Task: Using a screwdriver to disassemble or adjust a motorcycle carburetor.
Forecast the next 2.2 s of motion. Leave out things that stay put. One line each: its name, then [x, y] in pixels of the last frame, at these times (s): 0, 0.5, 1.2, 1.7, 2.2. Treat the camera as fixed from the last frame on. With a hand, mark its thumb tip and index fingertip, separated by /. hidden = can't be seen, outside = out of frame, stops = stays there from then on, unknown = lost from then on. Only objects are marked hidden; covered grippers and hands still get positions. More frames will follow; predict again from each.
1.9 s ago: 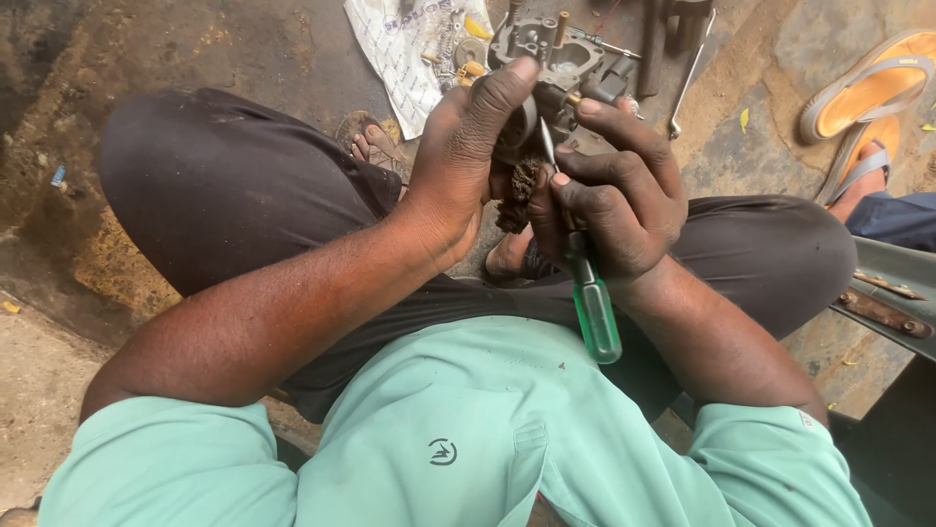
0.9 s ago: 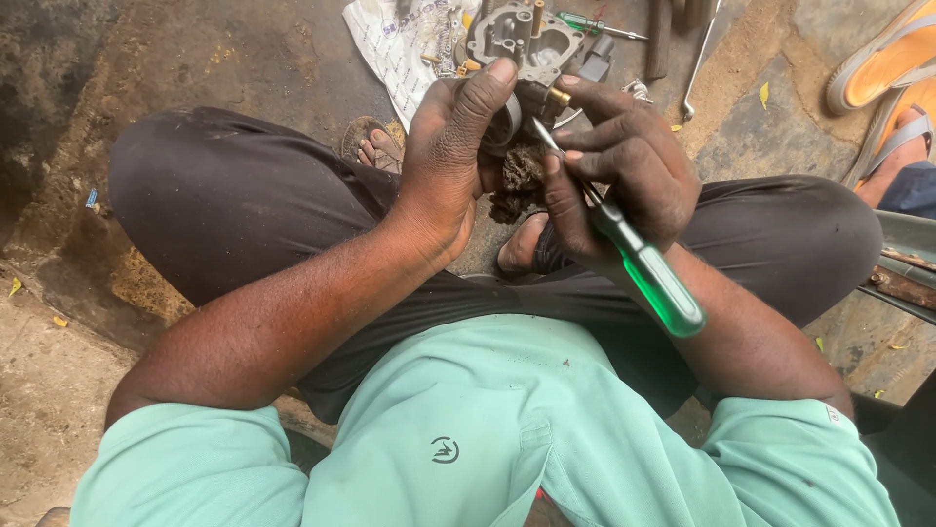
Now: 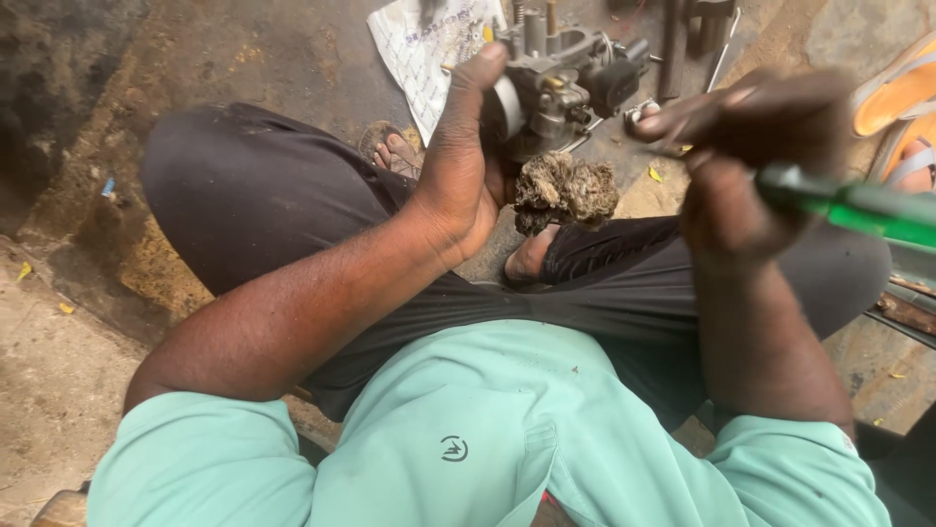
metal carburetor: [553, 88] [560, 106] [612, 138] [516, 64] outside
green-handled screwdriver: [819, 195] [812, 159] [729, 57] [593, 18] hidden
brown cotton waste rag: [565, 192] [562, 209] [519, 201] stops
left hand: [492, 64]/[539, 94] [479, 45]/[570, 80] [582, 148]/[553, 45] [469, 55]/[522, 48] outside
right hand: [689, 152]/[717, 129] [695, 125]/[687, 115] [667, 78]/[669, 79] [569, 63]/[586, 34] [590, 101]/[615, 82]

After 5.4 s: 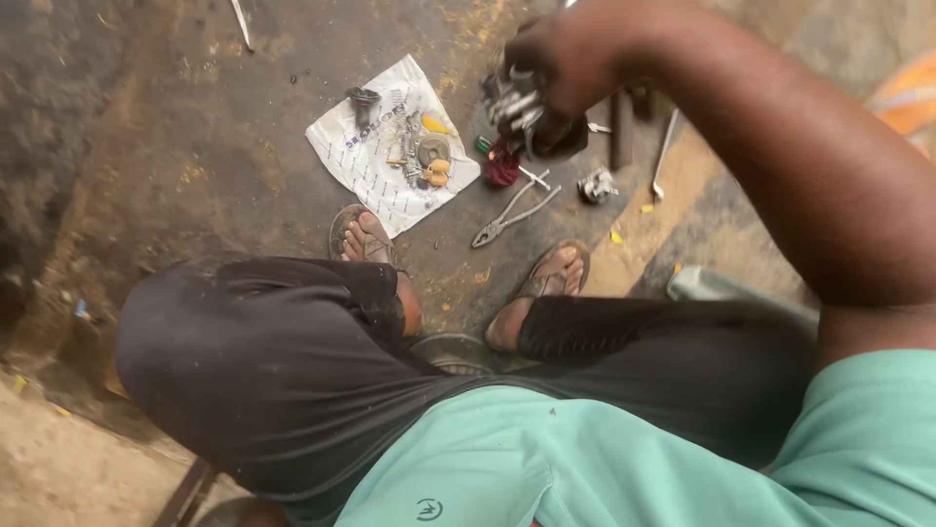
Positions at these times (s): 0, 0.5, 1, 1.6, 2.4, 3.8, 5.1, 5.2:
metal carburetor: [529, 105] [437, 128] [428, 194] [419, 257] [384, 257] [455, 248] [435, 238] [427, 237]
brown cotton waste rag: hidden hidden hidden [335, 242] [283, 218] [453, 193] [439, 184] [429, 178]
white paper with small parts: [392, 143] [392, 143] [392, 143] [392, 143] [392, 143] [288, 126] [255, 16] [255, 16]
right hand: [551, 141]/[522, 66] [464, 130]/[397, 95] unknown

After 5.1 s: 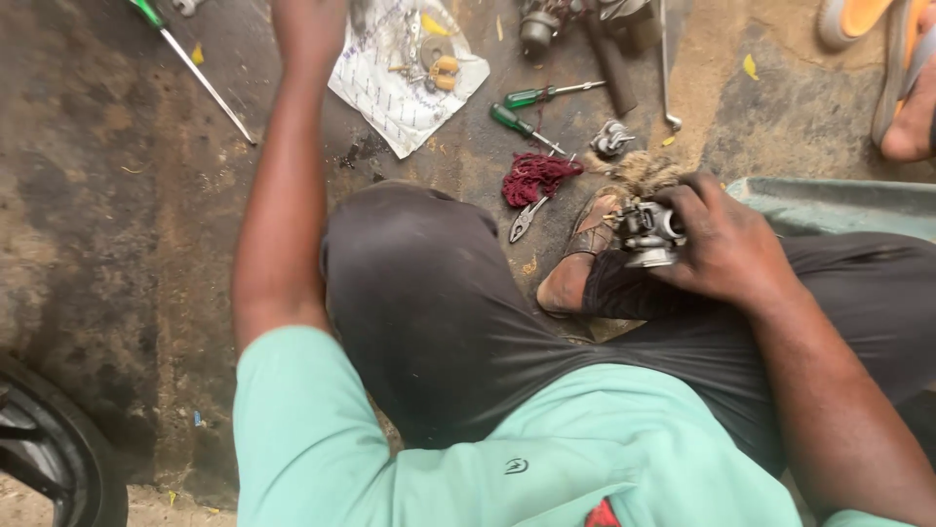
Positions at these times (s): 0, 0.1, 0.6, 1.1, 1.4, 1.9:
metal carburetor: [651, 231] [650, 237] [743, 361] [785, 444] [833, 495] [877, 492]
brown cotton waste rag: [646, 173] [646, 174] [804, 307] [838, 409] [904, 467] [935, 494]
left hand: outside [321, 19]/[310, 10] [234, 247]/[277, 218] [170, 301]/[199, 255] [281, 339]/[235, 304] [591, 481]/[578, 440]
right hand: [656, 264]/[663, 193] [655, 269]/[668, 196] [692, 378]/[820, 355] [719, 443]/[848, 450] [764, 495]/[894, 496] [794, 503]/outside

